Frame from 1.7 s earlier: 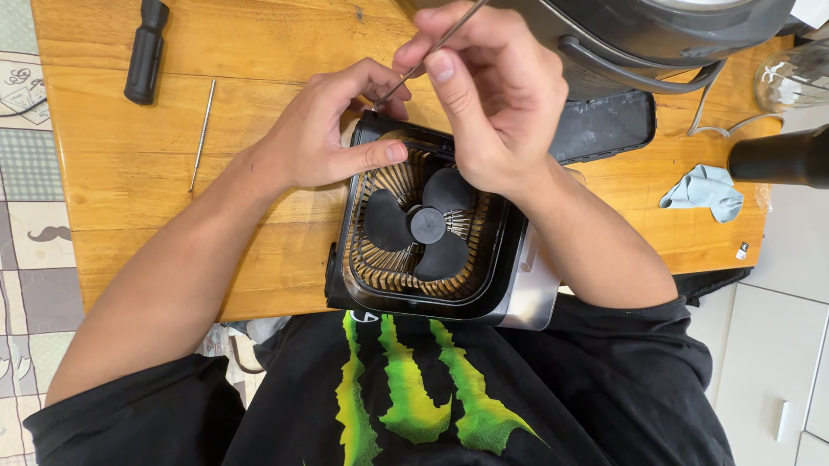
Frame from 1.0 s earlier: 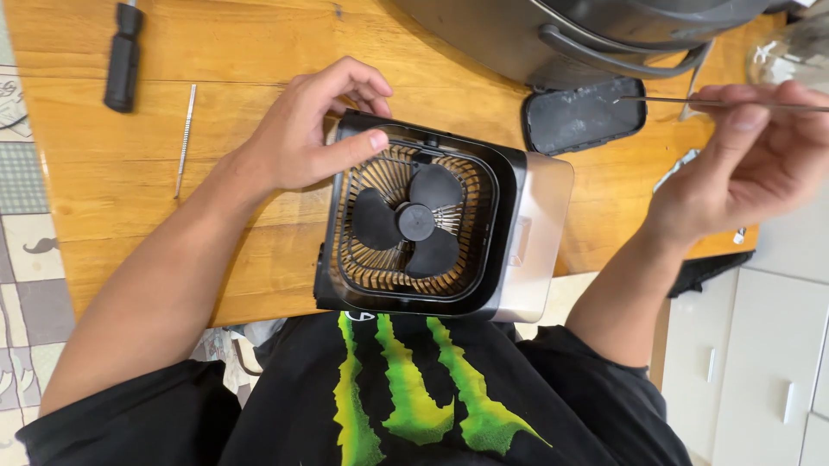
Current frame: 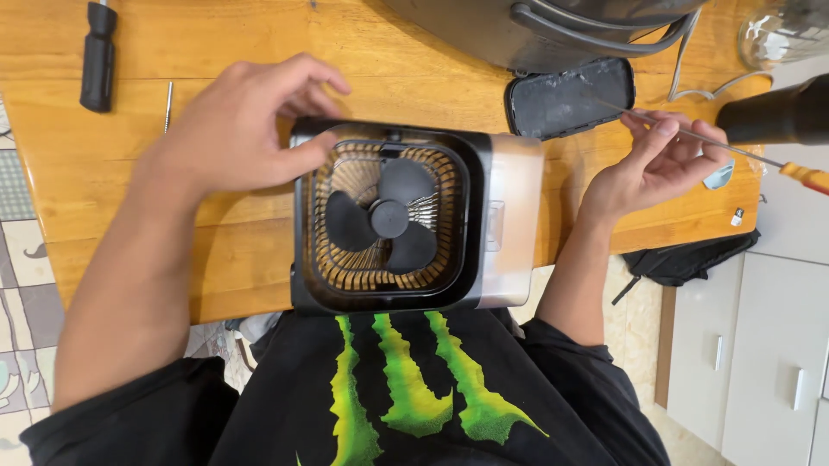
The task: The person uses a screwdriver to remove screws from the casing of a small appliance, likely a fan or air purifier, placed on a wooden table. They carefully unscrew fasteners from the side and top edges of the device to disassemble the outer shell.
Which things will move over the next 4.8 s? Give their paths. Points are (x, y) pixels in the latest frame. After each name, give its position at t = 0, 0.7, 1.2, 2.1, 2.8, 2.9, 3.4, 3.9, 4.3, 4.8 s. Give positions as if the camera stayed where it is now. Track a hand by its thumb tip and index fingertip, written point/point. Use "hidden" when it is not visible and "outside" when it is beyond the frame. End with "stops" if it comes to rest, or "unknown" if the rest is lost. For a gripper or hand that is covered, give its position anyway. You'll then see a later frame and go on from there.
black box fan with translucent water tank: (412, 216) (336, 178) (325, 162) (323, 162) (335, 173) stops
long screwdriver with red and yellow handle: (749, 155) (749, 155) (755, 113) (548, 10) (525, 8) (528, 20) (532, 23) (547, 36) (545, 46) (559, 0)
left hand: (332, 143)/(347, 96) (205, 246)/(201, 198) (310, 215)/(281, 169) (422, 97)/(409, 66) (434, 99)/(421, 86) (431, 99)/(422, 87) (433, 99)/(424, 87) (430, 101)/(421, 91) (431, 103)/(422, 93) (436, 112)/(422, 89)
right hand: (677, 125)/(688, 129) (674, 124)/(686, 132) (662, 91)/(696, 97) (439, 60)/(455, 53) (437, 74)/(464, 57) (433, 70)/(463, 66) (445, 65)/(446, 64) (448, 75)/(450, 56) (438, 83)/(458, 90) (458, 72)/(444, 65)

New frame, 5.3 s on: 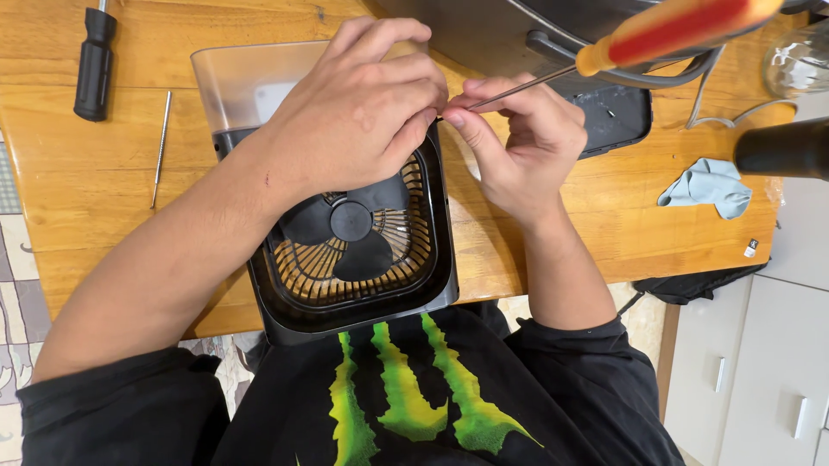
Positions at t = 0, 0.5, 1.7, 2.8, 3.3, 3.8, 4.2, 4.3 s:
long screwdriver with red and yellow handle: (588, 61) (581, 49) (562, 52) (554, 42) (542, 44) (563, 46) stops
left hand: (433, 109)/(421, 118) (432, 110)/(428, 114) (430, 108)/(448, 75) (433, 102)/(446, 82) (431, 106)/(447, 79) (422, 99)/(446, 80) (514, 91)/(561, 43) (518, 84)/(541, 72)
right hand: (446, 108)/(471, 97) (460, 102)/(461, 78) (453, 105)/(457, 85) (455, 104)/(450, 89) (454, 104)/(451, 88) (461, 105)/(447, 105) (462, 115)/(466, 119) (474, 119)/(487, 135)

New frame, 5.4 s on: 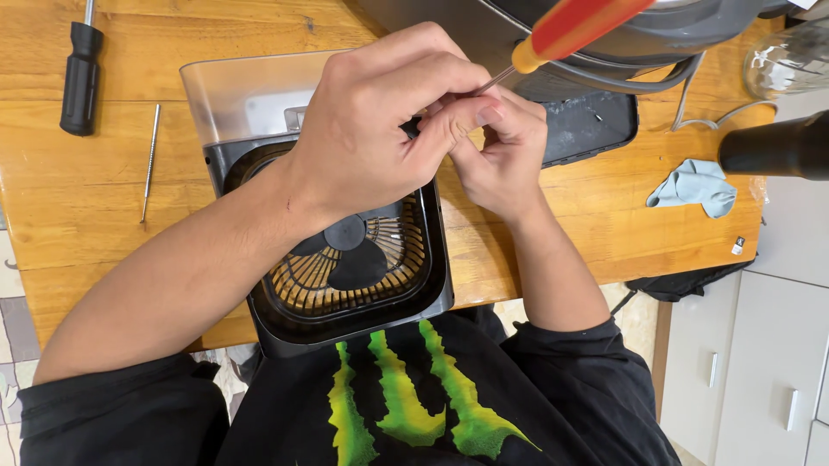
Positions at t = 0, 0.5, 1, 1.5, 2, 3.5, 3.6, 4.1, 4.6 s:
long screwdriver with red and yellow handle: (526, 57) (530, 63) (536, 66) (528, 60) (541, 58) (526, 64) (522, 64) (538, 61) (590, 40)
left hand: (479, 88)/(482, 97) (499, 101)/(489, 105) (493, 94)/(472, 111) (498, 100)/(472, 108) (490, 97)/(470, 103) (496, 98)/(469, 102) (495, 98)/(470, 102) (497, 99)/(472, 99) (500, 94)/(483, 91)
right hand: (435, 120)/(456, 135) (451, 124)/(445, 126) (451, 120)/(457, 126) (453, 123)/(447, 130) (444, 123)/(452, 123) (452, 126)/(447, 125) (455, 127)/(455, 131) (452, 126)/(444, 126) (461, 118)/(461, 118)

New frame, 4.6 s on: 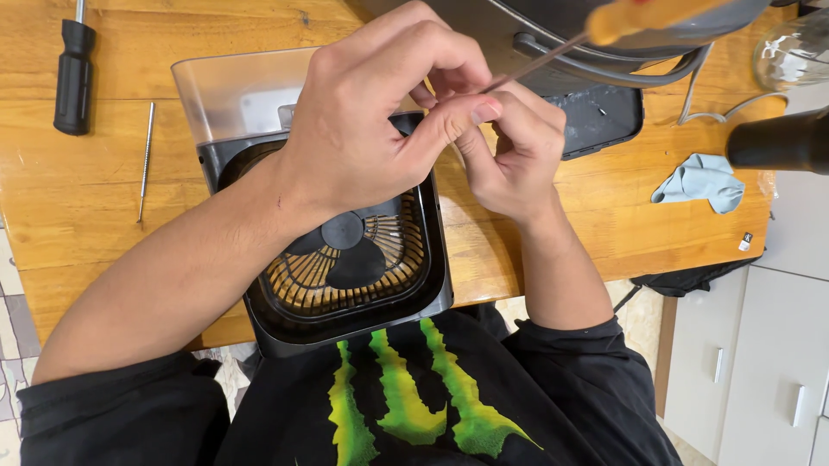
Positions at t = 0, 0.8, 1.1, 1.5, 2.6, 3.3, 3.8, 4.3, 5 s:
long screwdriver with red and yellow handle: (589, 32) (520, 59) (526, 61) (532, 43) (550, 55) (547, 35) (531, 69) (535, 70) (538, 68)
left hand: (495, 90)/(478, 87) (484, 94)/(460, 95) (471, 89)/(462, 99) (471, 81)/(472, 91) (490, 103)/(470, 92) (477, 86)/(475, 92) (477, 94)/(467, 103) (493, 101)/(476, 103) (498, 100)/(478, 103)
right hand: (458, 114)/(458, 114) (437, 116)/(464, 133) (435, 112)/(464, 124) (441, 119)/(458, 112) (438, 117)/(468, 128) (440, 109)/(474, 130) (433, 121)/(456, 125) (433, 120)/(457, 133) (434, 116)/(433, 113)

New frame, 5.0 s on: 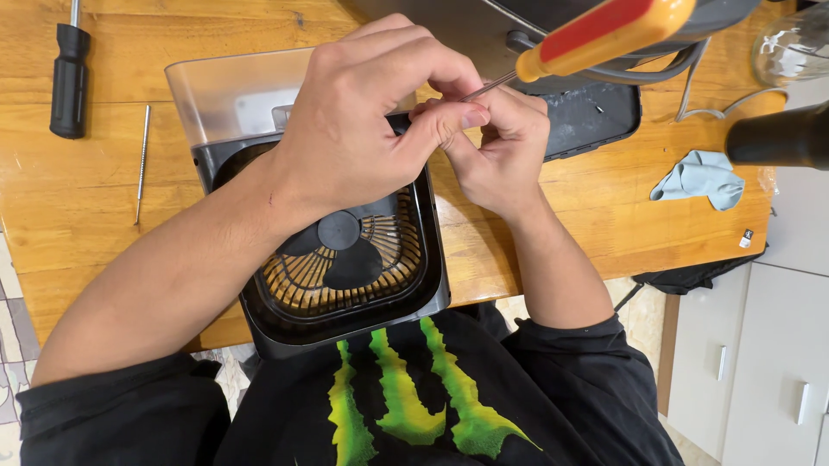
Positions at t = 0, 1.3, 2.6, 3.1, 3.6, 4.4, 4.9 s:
long screwdriver with red and yellow handle: (530, 66) (536, 55) (536, 39) (522, 46) (517, 29) (637, 22) (527, 31)
left hand: (490, 99)/(470, 102) (490, 98)/(467, 95) (490, 98)/(462, 93) (491, 99)/(462, 99) (491, 97)/(466, 89) (483, 88)/(469, 76) (480, 81)/(459, 90)
right hand: (427, 116)/(427, 113) (439, 117)/(442, 127) (435, 115)/(434, 119) (425, 114)/(452, 123) (436, 119)/(422, 116) (458, 104)/(457, 105) (432, 115)/(455, 126)

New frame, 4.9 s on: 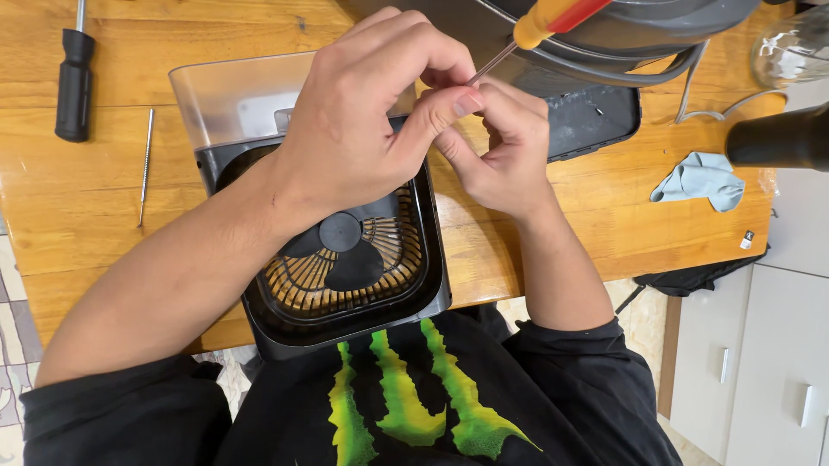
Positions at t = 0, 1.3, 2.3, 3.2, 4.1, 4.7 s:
long screwdriver with red and yellow handle: (527, 34) (638, 37) (551, 231) (536, 239) (533, 245) (527, 251)
left hand: (480, 84)/(460, 92) (482, 84)/(464, 78) (525, 249)/(536, 237) (516, 221)/(500, 232) (525, 242)/(480, 230) (522, 241)/(479, 233)
right hand: (433, 117)/(455, 128) (466, 117)/(468, 108) (486, 216)/(539, 203) (476, 233)/(519, 216) (472, 223)/(493, 227) (472, 232)/(480, 224)

